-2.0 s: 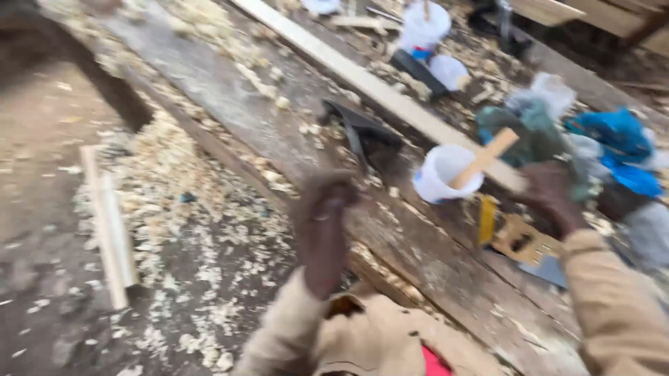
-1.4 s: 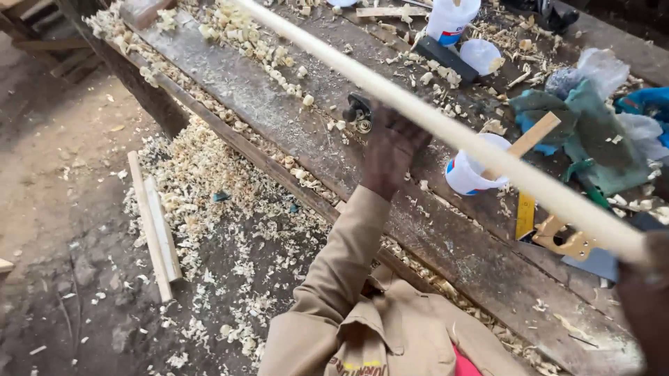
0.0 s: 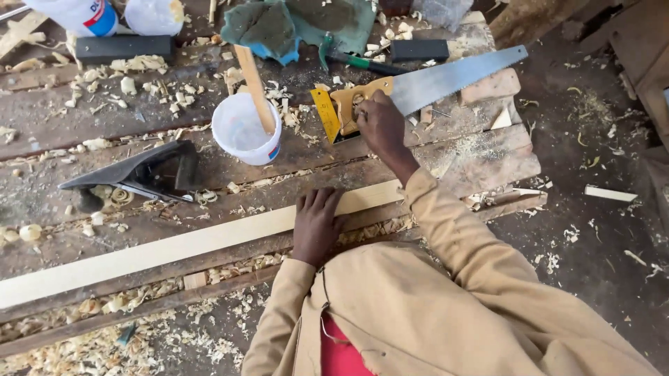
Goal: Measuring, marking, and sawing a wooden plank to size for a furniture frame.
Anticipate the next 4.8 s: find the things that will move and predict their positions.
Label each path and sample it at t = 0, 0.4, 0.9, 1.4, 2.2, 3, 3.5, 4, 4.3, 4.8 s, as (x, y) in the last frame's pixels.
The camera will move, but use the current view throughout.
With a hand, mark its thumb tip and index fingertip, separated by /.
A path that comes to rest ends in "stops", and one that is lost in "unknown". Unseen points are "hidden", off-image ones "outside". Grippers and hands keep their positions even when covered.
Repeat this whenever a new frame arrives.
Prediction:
long pale wooden plank: (199, 240) (199, 241) (232, 229) (269, 220) (258, 222) (259, 225) (254, 222) (249, 222) (234, 224) (215, 233)
hand saw with wooden handle: (423, 87) (411, 83) (391, 82) (391, 82) (391, 82) (391, 82) (391, 82) (391, 82) (391, 82) (409, 62)
yellow and black try square: (327, 117) (327, 117) (354, 131) (391, 191) (394, 189) (394, 187) (393, 183) (396, 190) (369, 142) (293, 132)
thin grey pencil: hidden hidden hidden hidden (424, 176) (405, 190) (414, 178) (409, 192) (379, 141) (292, 139)
left hand: (346, 216)/(342, 190) (344, 221)/(338, 192) (348, 213)/(342, 185) (395, 221)/(396, 189) (387, 211)/(388, 189) (382, 200)/(386, 193) (384, 205)/(388, 189) (378, 215)/(376, 186) (356, 210)/(351, 183) (354, 213)/(347, 189)
right hand: (361, 119)/(361, 116) (342, 118)/(351, 109) (386, 155)/(374, 134) (399, 225)/(410, 203) (428, 178)/(421, 188) (412, 193)/(407, 188) (413, 182)/(407, 177) (392, 223)/(398, 202) (364, 172)/(371, 153) (328, 95)/(329, 76)

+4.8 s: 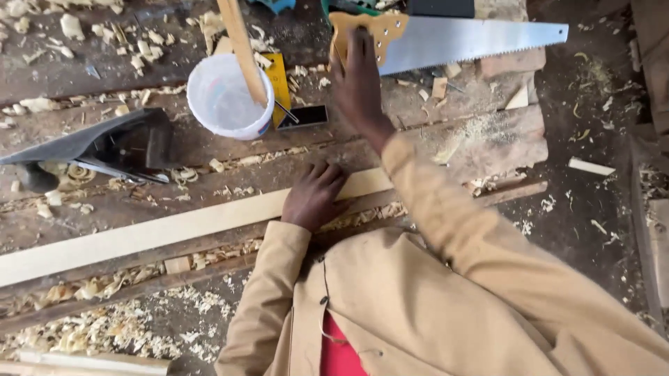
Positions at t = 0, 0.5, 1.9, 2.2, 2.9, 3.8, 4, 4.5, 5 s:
long pale wooden plank: (193, 222) (257, 214) hidden (373, 200) (364, 204) (387, 194) (390, 190) (389, 188) (388, 184)
hand saw with wooden handle: (439, 42) (489, 85) (391, 299) (392, 306) (405, 294) (381, 309) (389, 291) (386, 289) (393, 268)
left hand: (350, 202)/(343, 175) (391, 202)/(381, 184) unknown
right hand: (328, 61)/(330, 37) (442, 91)/(496, 78) (369, 369)/(379, 348) outside/(377, 356) (377, 357)/(386, 336) outside/(359, 360) (365, 349)/(377, 332) (367, 336)/(378, 320) (380, 305)/(403, 294)

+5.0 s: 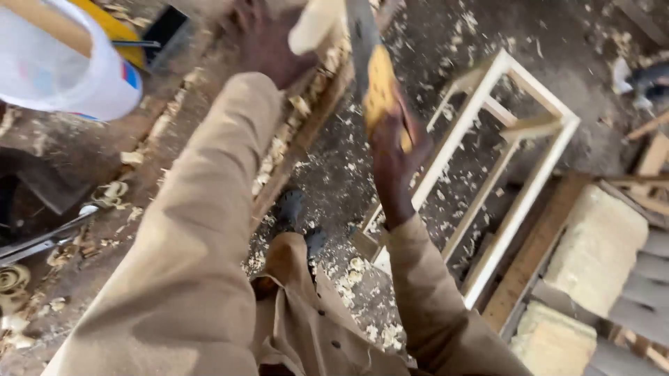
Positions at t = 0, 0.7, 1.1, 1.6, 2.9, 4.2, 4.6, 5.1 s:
long pale wooden plank: (310, 31) (314, 28) (321, 35) (323, 41) (312, 34) (315, 49) (316, 56) outside
hand saw with wooden handle: (374, 68) (379, 103) (376, 64) (375, 56) (383, 153) (369, 82) (376, 129) (374, 141)
left hand: (326, 68)/(310, 16) (323, 60)/(308, 17) (324, 62)/(313, 20) (326, 66)/(307, 23) (308, 62)/(296, 13) (318, 67)/(302, 25) (318, 68)/(309, 25) (308, 66)/(288, 31)
right hand: (399, 128)/(411, 102) (405, 183)/(398, 173) (394, 121)/(396, 93) (389, 113)/(394, 88) (403, 233)/(404, 212) (383, 120)/(385, 94) (380, 183)/(390, 165) (384, 201)/(384, 185)

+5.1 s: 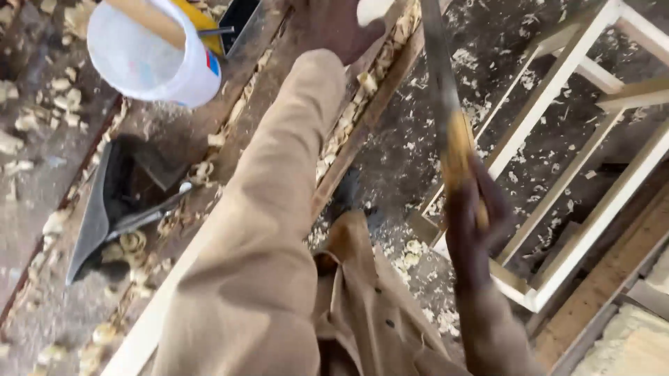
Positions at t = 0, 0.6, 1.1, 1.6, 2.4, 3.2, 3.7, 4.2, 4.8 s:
long pale wooden plank: (152, 324) (380, 3) (388, 4) (379, 9) (248, 189) (368, 75) outside outside outside
hand saw with wooden handle: (452, 110) (439, 58) (441, 83) (442, 102) outside outside stops
left hand: (372, 33)/outside (380, 28)/outside (388, 25)/outside (382, 26)/outside (339, 110)/(293, 86) (321, 154)/(303, 131) outside outside outside
right hand: (460, 176)/(461, 158) (456, 130)/(451, 107) (454, 145)/(459, 126) (465, 167)/(471, 144) outside outside outside outside outside

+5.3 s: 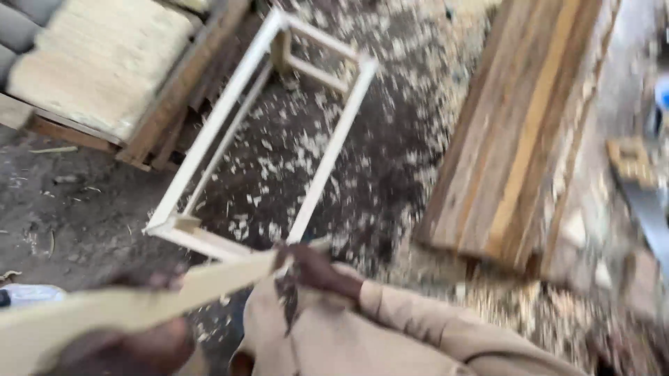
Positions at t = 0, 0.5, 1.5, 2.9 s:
long pale wooden plank: (146, 303) (128, 291) (250, 301) (215, 270)
left hand: (106, 276)/(162, 214) (81, 342)/(135, 299) (162, 266)/(142, 262) (144, 241)/(131, 233)
right hand: (281, 282)/(279, 267) (362, 340)/(341, 340) (306, 312)/(306, 311) (279, 286)/(281, 287)

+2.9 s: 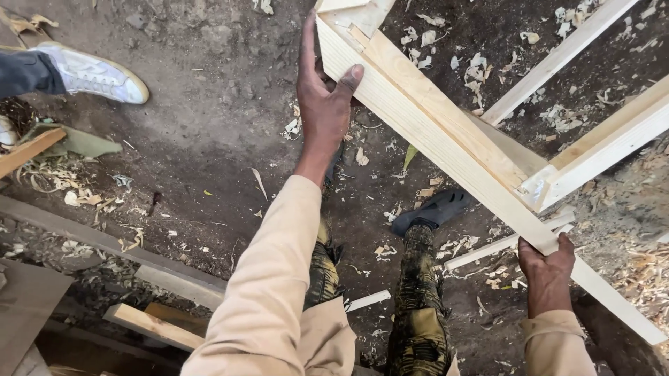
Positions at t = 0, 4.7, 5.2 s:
thin grey pencil: hidden (609, 232) (629, 237)
right hand: (562, 234)/(555, 231) (610, 228)/(597, 224) (631, 234)/(615, 226)

